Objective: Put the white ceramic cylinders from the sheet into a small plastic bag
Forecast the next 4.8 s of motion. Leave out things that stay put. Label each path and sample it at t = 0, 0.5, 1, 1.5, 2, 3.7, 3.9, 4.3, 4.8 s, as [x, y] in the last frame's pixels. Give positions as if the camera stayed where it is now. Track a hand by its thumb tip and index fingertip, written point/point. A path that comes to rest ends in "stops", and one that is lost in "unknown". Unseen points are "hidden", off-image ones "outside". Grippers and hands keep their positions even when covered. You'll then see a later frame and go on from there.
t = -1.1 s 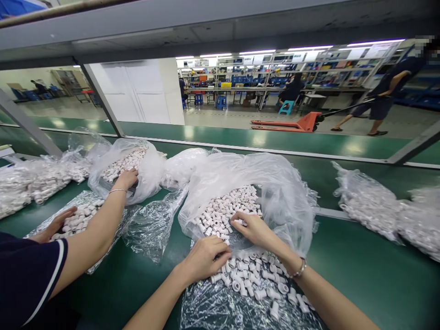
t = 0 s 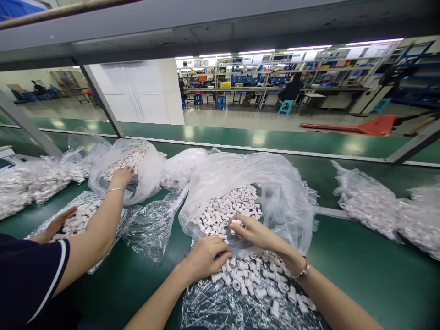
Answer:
handful of white ceramic cylinders: [236, 225] [241, 262] hidden hidden hidden hidden hidden hidden hidden
handful of white ceramic cylinders: hidden hidden [253, 218] [256, 213] [248, 213] [254, 216] [254, 219] [250, 248] hidden
left hand: [230, 253]/[232, 256] [225, 245]/[226, 250] [229, 252]/[230, 257] [229, 252]/[230, 256] [229, 252]/[230, 257] [229, 252]/[229, 256] [229, 252]/[229, 257] [228, 249]/[229, 253] [227, 247]/[227, 253]
right hand: [231, 224]/[232, 230] [240, 266]/[238, 264] [252, 221]/[253, 224] [252, 204]/[255, 215] [242, 214]/[246, 212] [248, 216]/[254, 217] [249, 221]/[252, 219] [248, 255]/[248, 251] [249, 245]/[250, 246]

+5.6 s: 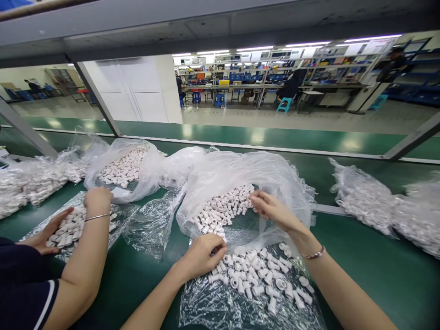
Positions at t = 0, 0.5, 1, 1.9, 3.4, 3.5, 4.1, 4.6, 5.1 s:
handful of white ceramic cylinders: [253, 201] [253, 204] [246, 208] [249, 207] [243, 211] [241, 213] [240, 236] hidden hidden
left hand: [225, 249]/[225, 255] [225, 249]/[225, 254] [225, 248]/[225, 254] [226, 248]/[226, 253] [227, 248]/[225, 255] [227, 247]/[225, 255] [220, 235]/[220, 243] [223, 241]/[222, 249] [224, 247]/[223, 254]
right hand: [251, 197]/[249, 201] [247, 199]/[251, 207] [242, 211]/[240, 207] [248, 210]/[249, 209] [241, 212]/[239, 209] [240, 214]/[238, 209] [237, 237]/[239, 238] [239, 243]/[237, 244] [242, 216]/[241, 215]

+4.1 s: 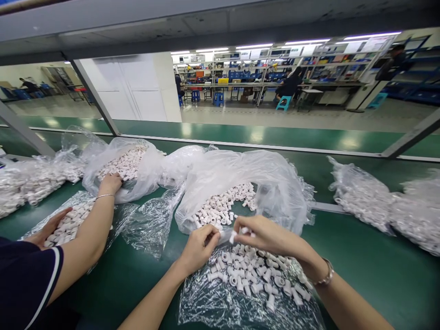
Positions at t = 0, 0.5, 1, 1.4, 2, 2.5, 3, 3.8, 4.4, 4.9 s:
small clear plastic bag: hidden hidden hidden hidden [314, 193] [314, 193] [302, 188] [280, 240] [217, 269] [243, 263]
handful of white ceramic cylinders: hidden hidden [241, 213] [244, 224] [252, 246] hidden hidden hidden hidden hidden
left hand: [219, 234]/[219, 241] [222, 240]/[221, 247] [223, 246]/[222, 252] [225, 245]/[222, 252] [221, 236]/[219, 245] [220, 235]/[217, 244] [212, 230]/[213, 234] [283, 292]/[251, 242] [208, 246]/[216, 238] [197, 246]/[202, 245]
right hand: [236, 236]/[238, 237] [238, 242]/[236, 242] [241, 214]/[240, 213] [236, 215]/[234, 212] [254, 254]/[251, 250] [260, 246]/[253, 235] [307, 196]/[316, 200] [329, 240]/[317, 246] [245, 268]/[237, 217] [286, 230]/[277, 224]

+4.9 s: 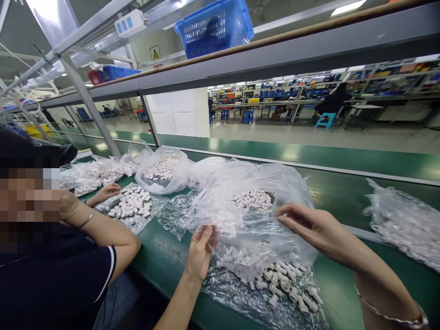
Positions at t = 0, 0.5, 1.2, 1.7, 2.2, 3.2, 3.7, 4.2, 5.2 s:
small clear plastic bag: [244, 240] [248, 263] [245, 273] [248, 285] [248, 298] [234, 236] [225, 240] [224, 245] [239, 266]
left hand: [212, 226]/[215, 227] [185, 220]/[207, 219] [205, 237]/[207, 225] [210, 251]/[225, 254] [211, 275]/[232, 288] [177, 225]/[187, 222] [165, 227]/[175, 223] [157, 231]/[167, 227] [176, 249]/[178, 248]
right hand: [280, 220]/[277, 219] [299, 253]/[292, 251] [288, 254]/[281, 254] [305, 280]/[307, 286] unknown

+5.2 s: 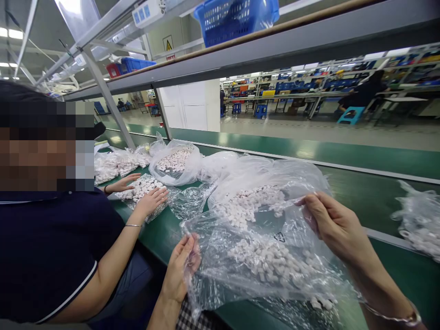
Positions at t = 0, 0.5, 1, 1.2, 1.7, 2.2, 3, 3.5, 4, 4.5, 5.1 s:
small clear plastic bag: [254, 257] [208, 273] [148, 294] [187, 282] [202, 287] [222, 297] [223, 293] stops
handful of white ceramic cylinders: hidden hidden hidden hidden hidden [314, 260] [314, 260] [313, 261] [314, 260] [325, 251] [323, 268]
right hand: [306, 198]/[297, 206] [267, 210]/[274, 220] [255, 265]/[250, 265] outside/[228, 329] [236, 320]/[230, 315] [285, 311]/[273, 305] [324, 252]/[314, 242] [312, 254]/[307, 253] [312, 253]/[305, 253] [324, 245]/[320, 254] [320, 268]/[316, 266]

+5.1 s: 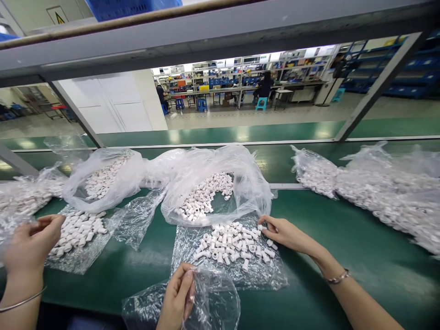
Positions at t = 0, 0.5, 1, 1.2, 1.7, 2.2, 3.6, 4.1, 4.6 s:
small clear plastic bag: [194, 301] [194, 300] [194, 302] [194, 301] [194, 301] [194, 300] [163, 320] outside [187, 315]
handful of white ceramic cylinders: [263, 227] [279, 226] [283, 225] [287, 225] [278, 246] [285, 242] [229, 318] hidden hidden
left hand: [192, 268]/[195, 275] [192, 268]/[195, 276] [192, 268]/[196, 275] [192, 268]/[196, 275] [193, 268]/[195, 274] [191, 268]/[195, 274] [211, 283]/[210, 277] [120, 261]/[138, 263] [176, 295]/[187, 285]
right hand: [262, 228]/[260, 227] [268, 228]/[273, 233] [277, 216]/[279, 227] [279, 213]/[281, 228] [271, 252]/[277, 251] [273, 231]/[276, 245] outside/[223, 319] unknown

